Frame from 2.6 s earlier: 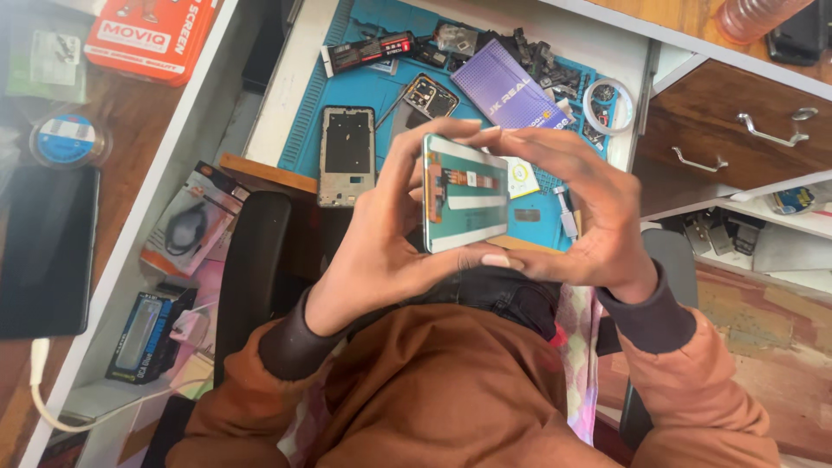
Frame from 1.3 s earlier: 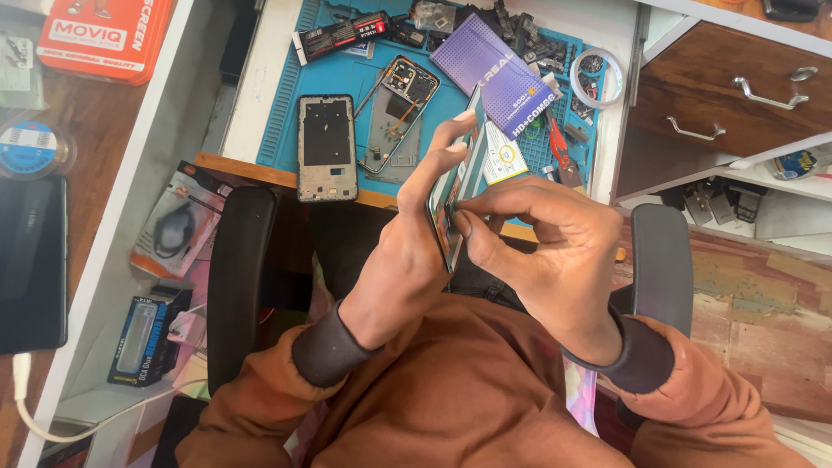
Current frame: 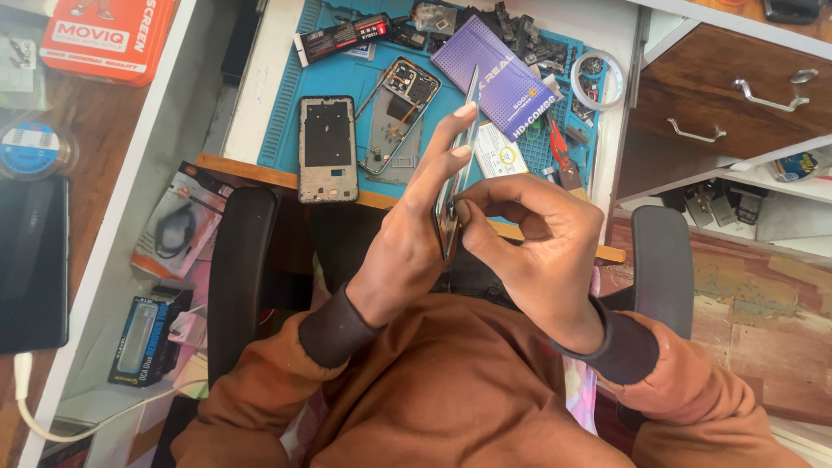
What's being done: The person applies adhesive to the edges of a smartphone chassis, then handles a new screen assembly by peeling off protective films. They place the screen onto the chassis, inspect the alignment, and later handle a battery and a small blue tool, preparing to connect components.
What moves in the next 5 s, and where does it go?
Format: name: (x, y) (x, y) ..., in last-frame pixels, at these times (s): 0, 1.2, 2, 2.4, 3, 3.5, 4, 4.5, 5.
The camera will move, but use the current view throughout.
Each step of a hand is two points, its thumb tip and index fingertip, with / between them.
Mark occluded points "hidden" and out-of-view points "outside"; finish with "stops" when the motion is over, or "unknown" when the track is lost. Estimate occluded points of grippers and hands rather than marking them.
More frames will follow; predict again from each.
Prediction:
teal-backed phone screen assembly: (456, 175) (450, 164) (451, 161) (461, 158) (457, 158) (450, 161) (449, 160) (457, 163) (458, 164)
left hand: (468, 200)/(458, 158) (468, 201)/(456, 154) (464, 199)/(455, 161) (469, 196)/(466, 161) (463, 189)/(459, 153) (468, 203)/(448, 151) (468, 202)/(443, 144) (467, 205)/(458, 156) (466, 199)/(451, 155)

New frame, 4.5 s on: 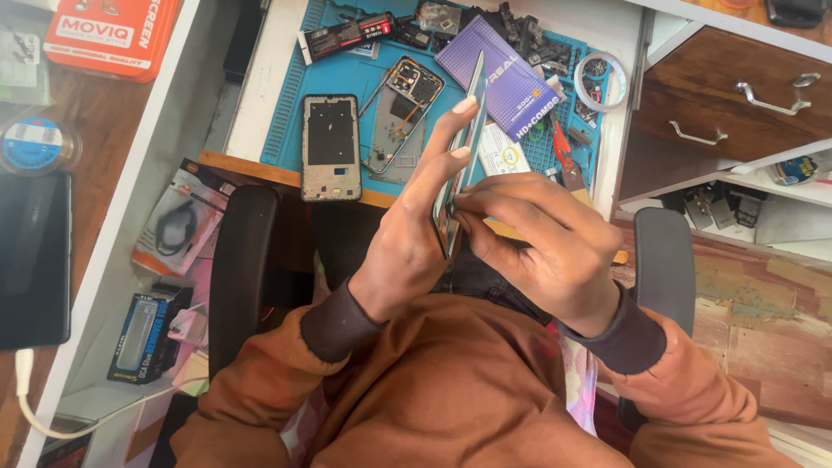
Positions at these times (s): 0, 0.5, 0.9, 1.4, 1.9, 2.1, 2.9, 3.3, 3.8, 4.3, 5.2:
teal-backed phone screen assembly: (462, 162) (462, 164) (464, 166) (474, 179) (425, 157) (420, 156) (507, 206) (509, 220) (508, 214) (507, 212) (511, 218)
white adhesive backing strip: hidden hidden hidden (480, 176) (574, 122) (677, 95) hidden hidden hidden hidden hidden
left hand: (471, 205)/(464, 156) (470, 198)/(456, 155) (477, 197)/(456, 146) (500, 207)/(460, 149) (464, 221)/(364, 118) (457, 218)/(361, 117) (527, 239)/(512, 131) (520, 237)/(524, 149) (520, 233)/(519, 148) (520, 240)/(515, 149) (524, 239)/(524, 157)
right hand: (463, 213)/(472, 196) (470, 206)/(473, 193) (469, 203)/(477, 188) (477, 205)/(500, 198) (646, 118)/(650, 116) (717, 118)/(717, 111) (544, 188)/(554, 170) (518, 216)/(530, 197) (509, 215)/(521, 192) (505, 206)/(517, 184) (518, 215)/(545, 203)

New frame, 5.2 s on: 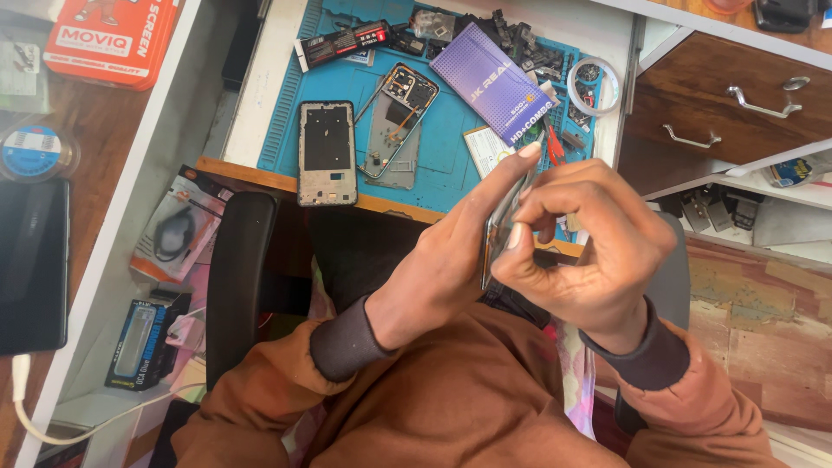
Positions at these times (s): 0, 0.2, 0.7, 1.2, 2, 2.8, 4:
teal-backed phone screen assembly: (503, 218) (499, 220) (503, 217) (488, 203) (452, 187) (461, 172) (452, 175)
white adhesive backing strip: (430, 197) (430, 197) (430, 197) (430, 197) (430, 197) (475, 200) (470, 196)
left hand: (516, 240)/(515, 158) (505, 235)/(512, 154) (513, 233)/(515, 168) (516, 240)/(450, 145) (490, 240)/(388, 119) (494, 202)/(433, 116) (478, 195)/(411, 102)
right hand: (509, 215)/(535, 203) (509, 214)/(526, 199) (491, 220)/(518, 211) (563, 162)/(577, 160) (723, 94)/(712, 80) (464, 248)/(469, 229) (457, 236)/(459, 222)

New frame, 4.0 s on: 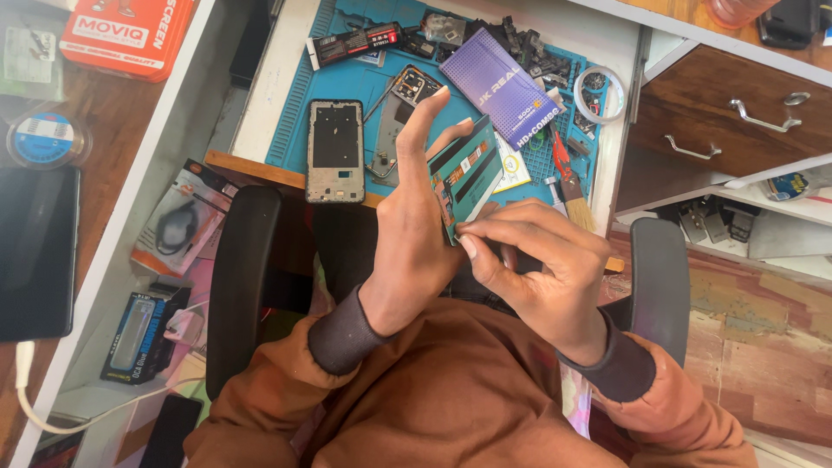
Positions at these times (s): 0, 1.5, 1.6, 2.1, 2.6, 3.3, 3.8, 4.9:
teal-backed phone screen assembly: (465, 178) (457, 184) (467, 186) (533, 205) (619, 154) (565, 185) (551, 183) (608, 168)
grey and black phone chassis: (335, 151) (335, 151) (335, 151) (335, 151) (335, 151) (335, 154) (324, 128) (393, 179)
left hand: (490, 199)/(430, 105) (484, 240)/(378, 122) (488, 245)/(388, 119) (531, 287)/(450, 161) (378, 166)/(350, 133) (326, 138)/(251, 77) (307, 127)/(313, 99) (311, 162)/(391, 104)
right hand: (468, 239)/(471, 225) (723, 133)/(715, 102) (707, 123)/(694, 102) (534, 281)/(541, 130) (601, 176)/(609, 108) (578, 187)/(556, 141) (562, 199)/(544, 142) (590, 276)/(638, 146)

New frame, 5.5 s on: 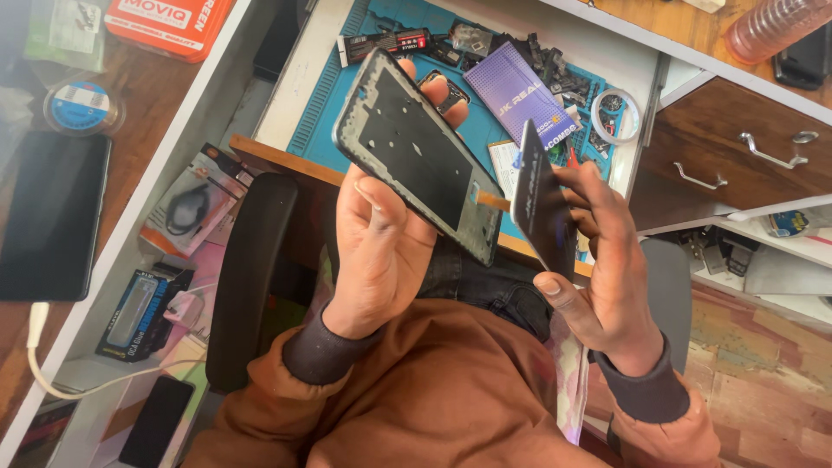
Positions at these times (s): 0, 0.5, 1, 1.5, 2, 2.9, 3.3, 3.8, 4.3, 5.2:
teal-backed phone screen assembly: (543, 205) (571, 185) (535, 170) (476, 159) (467, 152) (469, 152) (467, 156) (472, 169) (464, 176) (464, 187)
grey and black phone chassis: (419, 156) (470, 177) (488, 181) (462, 176) (456, 166) (455, 166) (456, 169) (451, 185) (439, 191) (442, 197)
left hand: (376, 201)/(401, 93) (481, 242)/(450, 109) (514, 210)/(474, 96) (483, 182)/(439, 78) (465, 175)/(423, 83) (466, 175)/(427, 91) (468, 185)/(426, 89) (486, 225)/(436, 80) (487, 249)/(437, 92) (487, 259)/(445, 93)
right hand: (537, 282)/(591, 169) (576, 274)/(605, 158) (556, 252)/(568, 133) (512, 227)/(513, 105) (491, 229)/(499, 98) (491, 235)/(501, 106) (499, 252)/(505, 110) (494, 278)/(509, 136) (475, 287)/(484, 165) (470, 280)/(474, 179)

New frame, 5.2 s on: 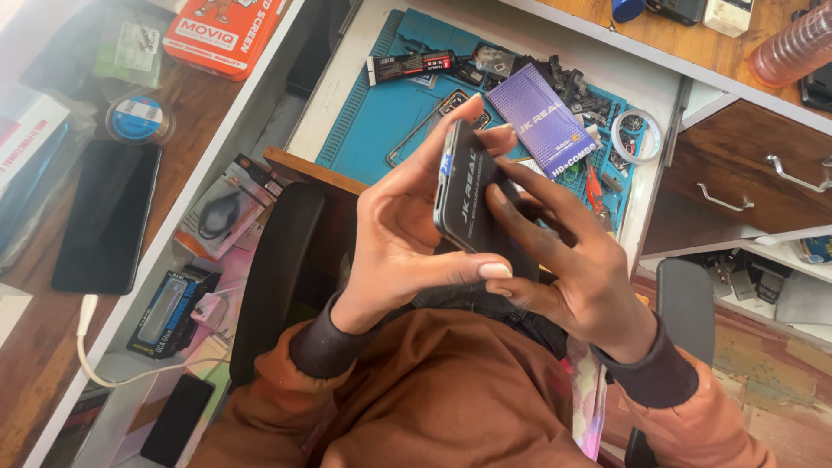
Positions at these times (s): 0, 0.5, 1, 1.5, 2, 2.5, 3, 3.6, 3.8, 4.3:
teal-backed phone screen assembly: (484, 202) (503, 208) (505, 193) (494, 200) (496, 213) (494, 217) (500, 226) (502, 226) (507, 225) (500, 235)
grey and black phone chassis: (463, 211) (494, 208) (502, 193) (495, 195) (498, 201) (497, 203) (503, 210) (505, 209) (510, 208) (500, 226)
left hand: (504, 270)/(467, 114) (488, 222)/(486, 133) (449, 179)/(449, 104) (410, 179)/(414, 114) (414, 194)/(411, 132) (416, 200)/(406, 140) (423, 213)/(410, 160) (427, 211)/(413, 159) (434, 210)/(428, 163) (452, 226)/(428, 196)
right hand: (488, 291)/(493, 195) (493, 258)/(500, 205) (502, 296)/(525, 211) (638, 232)/(611, 185) (605, 239)/(603, 206) (607, 240)/(601, 211) (591, 247)/(595, 217) (599, 244)/(601, 221) (601, 242)/(604, 221) (575, 266)/(603, 242)

